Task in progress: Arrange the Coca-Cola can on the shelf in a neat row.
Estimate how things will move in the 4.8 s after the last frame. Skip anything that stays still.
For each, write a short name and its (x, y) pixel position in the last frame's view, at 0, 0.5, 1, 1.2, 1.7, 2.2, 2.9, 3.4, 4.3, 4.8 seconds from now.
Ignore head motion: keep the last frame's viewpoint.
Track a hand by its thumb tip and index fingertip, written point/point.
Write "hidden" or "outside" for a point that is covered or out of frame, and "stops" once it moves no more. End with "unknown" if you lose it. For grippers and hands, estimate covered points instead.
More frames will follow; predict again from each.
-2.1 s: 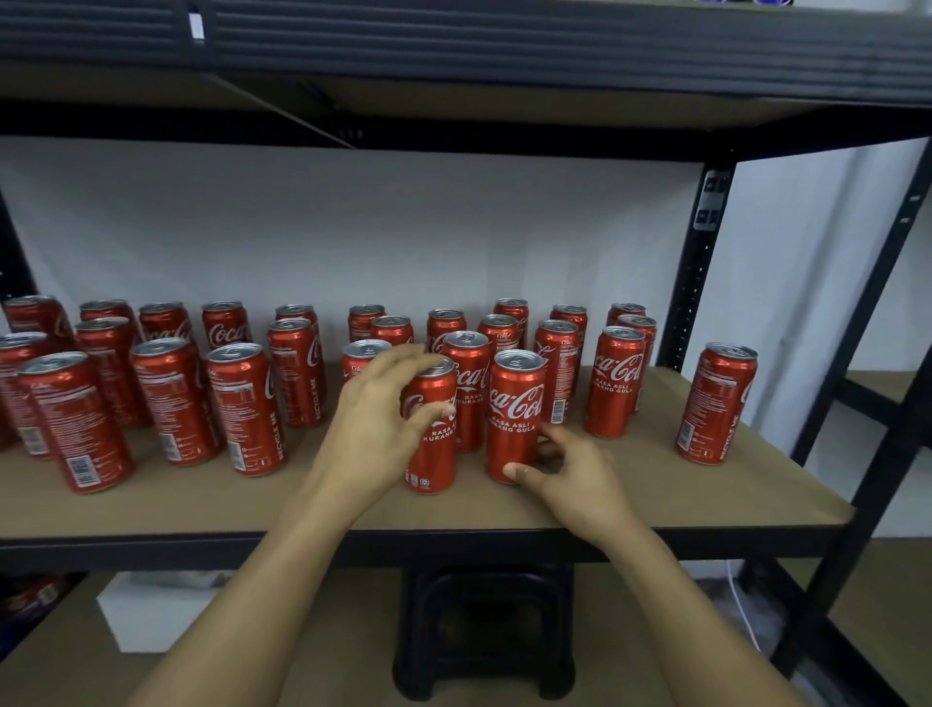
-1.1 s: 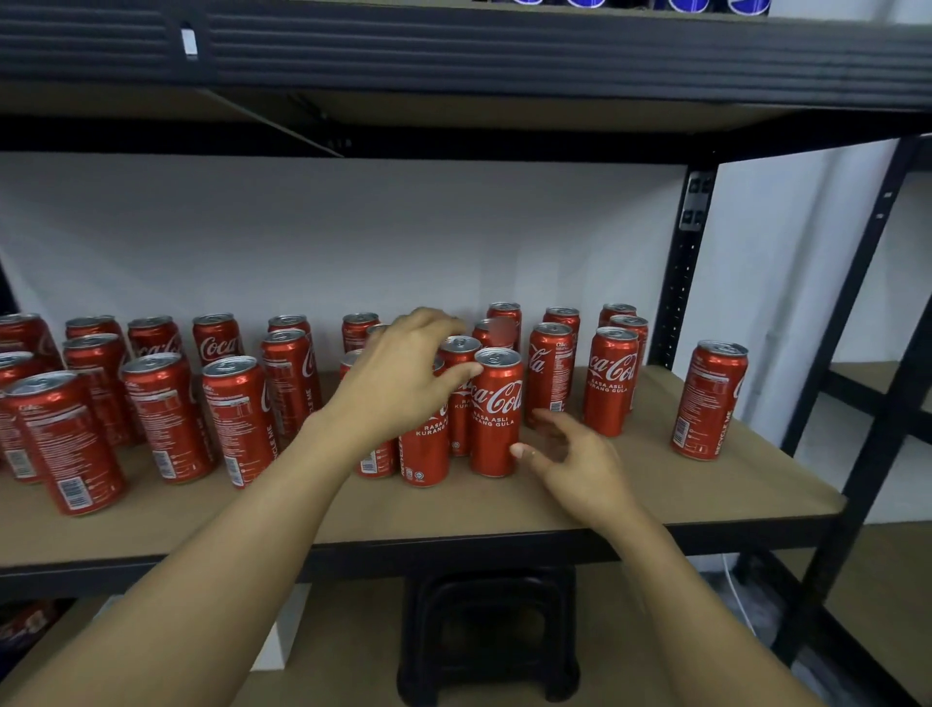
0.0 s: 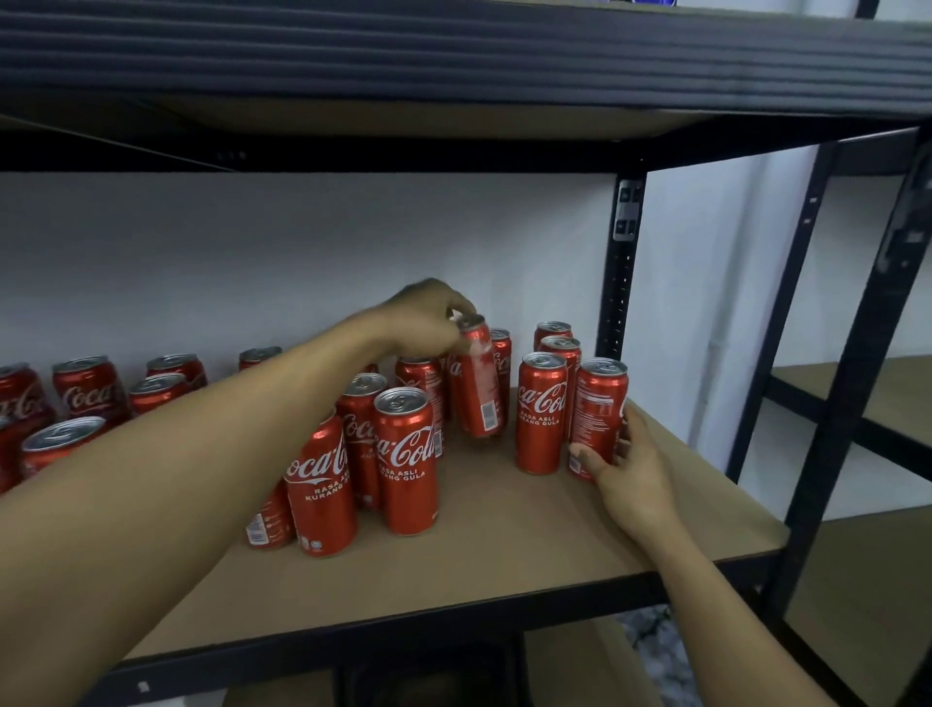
red Coca-Cola can: (597, 417) (597, 416) (594, 414) (594, 415) (597, 419) (601, 419) (617, 420) stops
red Coca-Cola can: (476, 378) (382, 300) (362, 342) (354, 341) hidden hidden (356, 339) stops
red Coca-Cola can: (542, 413) (542, 413) (542, 413) (542, 413) (542, 413) (542, 413) (510, 416) (454, 410) stops
red Coca-Cola can: (564, 359) (564, 359) (564, 359) (564, 359) (564, 359) (564, 359) (564, 359) (564, 359) (542, 400) (504, 410)
left hand: (480, 344)/(479, 313) (381, 271)/(381, 242) (352, 346)/(358, 333) (343, 351)/(348, 329) (444, 378)/(437, 349) (412, 371)/(418, 345) (535, 386)/(532, 348) (462, 386)/(472, 355) (545, 372)/(558, 330) (520, 380)/(526, 341)
right hand: (574, 444)/(608, 400) (572, 441)/(608, 397) (571, 443)/(610, 396) (572, 443)/(609, 397) (573, 453)/(612, 399) (579, 454)/(614, 402) (595, 451)/(635, 398) stops

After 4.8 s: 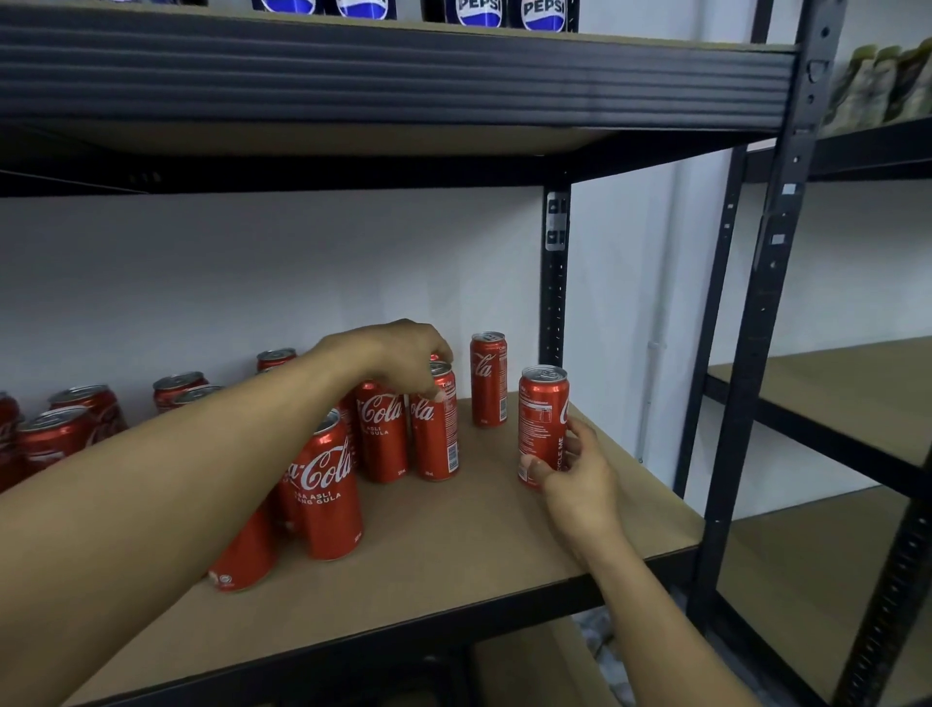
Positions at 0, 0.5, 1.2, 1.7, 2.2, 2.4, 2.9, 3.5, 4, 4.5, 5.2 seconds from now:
red Coca-Cola can: (542, 426) (564, 392) (530, 362) (530, 364) (529, 363) (530, 363) (524, 363) (522, 362) stops
red Coca-Cola can: (489, 379) (489, 379) (493, 367) (501, 368) (496, 370) (497, 368) (491, 369) (491, 370) (491, 372) (491, 372) (485, 359)
left hand: (444, 392)/(452, 353) (475, 351)/(499, 314) (484, 345)/(495, 325) (495, 351)/(506, 328) (495, 351)/(493, 326) (497, 352)/(496, 320) (490, 353)/(492, 328) (497, 352)/(487, 325) (493, 354)/(488, 325) (491, 354)/(489, 326) (455, 342)/(455, 316)
right hand: (525, 455)/(562, 410) (549, 423)/(579, 388) (519, 391)/(540, 365) (528, 401)/(535, 370) (519, 398)/(541, 373) (510, 395)/(540, 369) (515, 399)/(536, 371) (507, 398)/(534, 371) (512, 398)/(531, 365) (512, 399)/(532, 365) (515, 390)/(545, 373)

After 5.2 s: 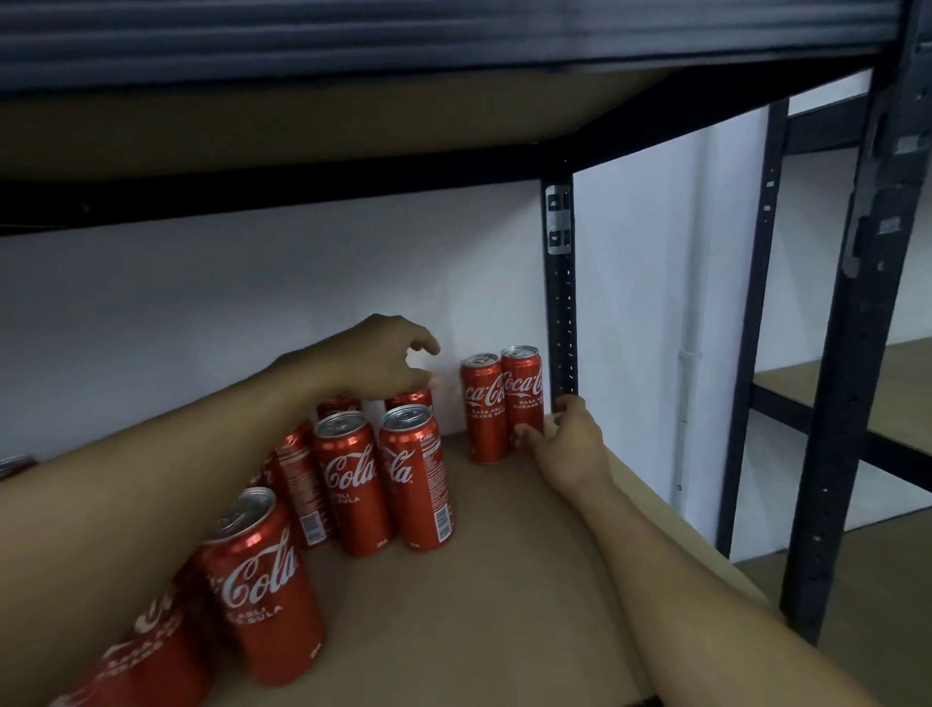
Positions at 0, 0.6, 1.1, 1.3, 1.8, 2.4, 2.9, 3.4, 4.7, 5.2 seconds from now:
red Coca-Cola can: (354, 484) (345, 494) (345, 498) (350, 492) (454, 491) (476, 464) (501, 444) (503, 443) (511, 444) (514, 441)
red Coca-Cola can: (417, 478) (422, 475) (441, 467) (441, 465) (547, 449) (567, 434) stops
left hand: (440, 379)/(440, 344) (323, 454)/(337, 429) (355, 460)/(330, 431) (360, 450)/(344, 425) (462, 439)/(447, 412) (510, 519)/(459, 458) (532, 491)/(485, 442) (512, 498)/(484, 446) (525, 496)/(493, 444) (539, 490)/(497, 444)
right hand: (521, 425)/(557, 401) (396, 536)/(430, 478) (419, 520)/(454, 462) (418, 518)/(456, 459) (533, 498)/(552, 443) (537, 480)/(585, 438) (550, 478)/(585, 433) (557, 473)/(573, 424) (549, 478)/(584, 429) (551, 480)/(577, 431)

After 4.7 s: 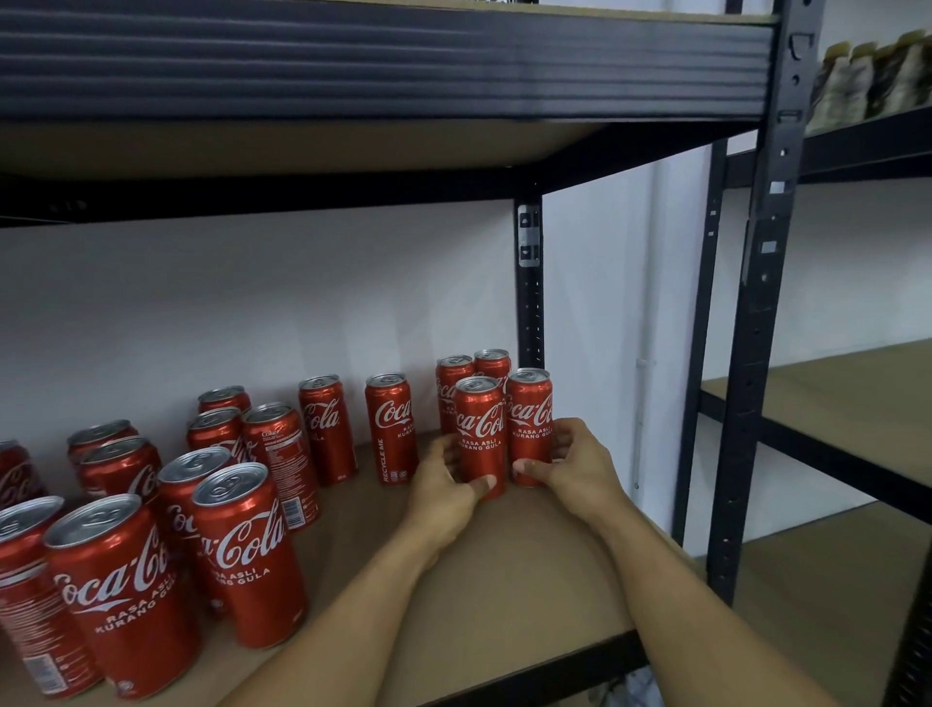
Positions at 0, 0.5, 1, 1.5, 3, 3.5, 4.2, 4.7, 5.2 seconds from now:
red Coca-Cola can: (249, 555) (249, 555) (249, 555) (249, 555) (249, 555) (249, 555) (316, 531) (415, 487) (420, 482)
left hand: (492, 482)/(464, 437) (505, 477)/(468, 436) (505, 483)/(467, 437) (505, 484)/(468, 440) (429, 614)/(424, 545) (49, 646)/(30, 571) (102, 568)/(95, 491) (94, 544)/(105, 497) (325, 390)/(340, 353)
right hand: (514, 466)/(546, 423) (516, 468)/(540, 425) (528, 470)/(534, 421) (522, 468)/(539, 423) (498, 532)/(524, 496) (314, 631)/(364, 547) (280, 580)/(343, 499) (389, 528)/(435, 461) (397, 530)/(441, 462)

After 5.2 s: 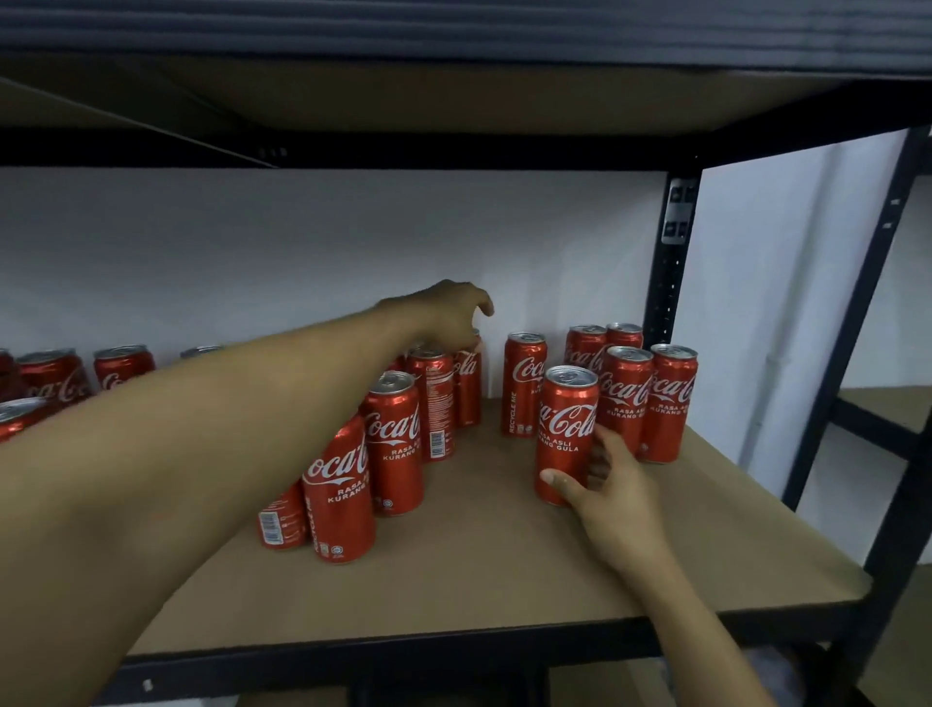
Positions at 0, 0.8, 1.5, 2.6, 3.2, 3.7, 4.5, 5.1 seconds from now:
red Coca-Cola can: (565, 434) (566, 435) (567, 435) (526, 376) (532, 374) stops
red Coca-Cola can: (523, 385) (523, 385) (524, 385) (485, 378) (490, 375) (497, 374) stops
red Coca-Cola can: (466, 382) (427, 341) hidden hidden hidden hidden hidden hidden
left hand: (479, 339)/(491, 307) (454, 347)/(458, 329) (540, 352)/(543, 332) (484, 352)/(503, 324) (493, 351)/(498, 322) stops
right hand: (543, 473)/(584, 420) (543, 472)/(581, 419) (544, 473)/(583, 420) (518, 406)/(531, 380) (525, 409)/(537, 382) (530, 410)/(536, 377) stops

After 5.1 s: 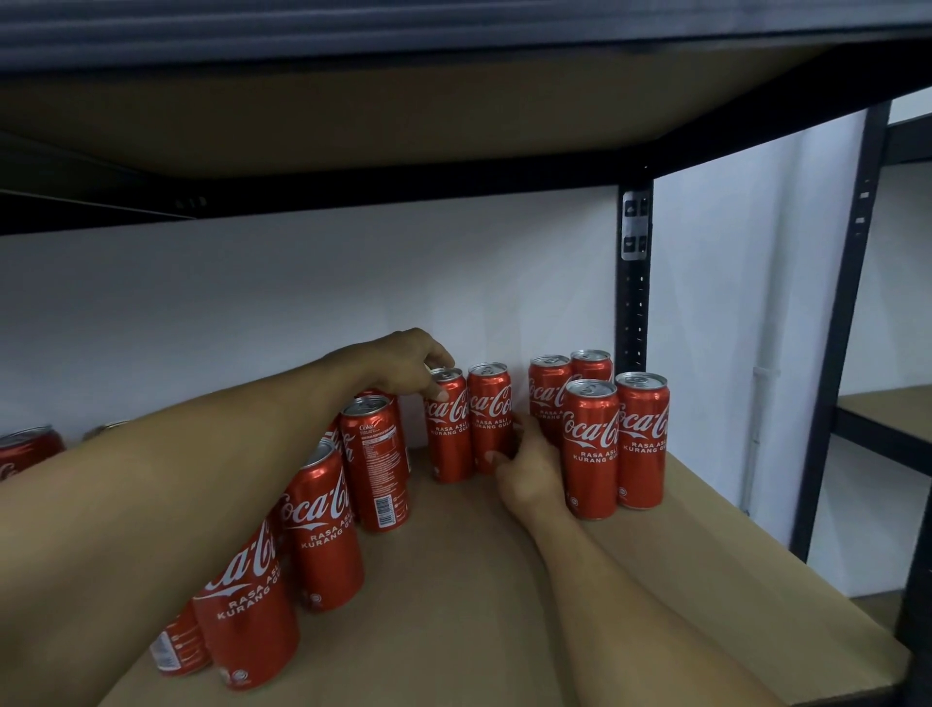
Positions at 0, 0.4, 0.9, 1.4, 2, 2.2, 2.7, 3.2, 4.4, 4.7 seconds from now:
red Coca-Cola can: (376, 462) (376, 462) (376, 462) (376, 462) (393, 463) (451, 470) (521, 474) (520, 472) (511, 458) (513, 456)
red Coca-Cola can: (449, 424) (447, 424) (426, 409) stops
red Coca-Cola can: (320, 526) (320, 526) (320, 526) (321, 521) (338, 515) (356, 514) (435, 485) (440, 475) (447, 467) (447, 465)
left hand: (447, 392)/(453, 363) (447, 392)/(453, 366) (441, 392)/(442, 348) (303, 462)/(316, 436) (316, 493)/(328, 435) (354, 485)/(353, 430) (447, 452)/(422, 416) (464, 534)/(411, 477) (468, 531)/(419, 477) (468, 529)/(423, 483)
right hand: (488, 455)/(507, 416) (488, 456)/(506, 416) (483, 455)/(508, 419) (422, 538)/(441, 491) (379, 515)/(405, 467) (433, 520)/(464, 467) (500, 525)/(542, 465) (487, 523)/(548, 476) (500, 520)/(529, 459) (500, 516)/(533, 465)

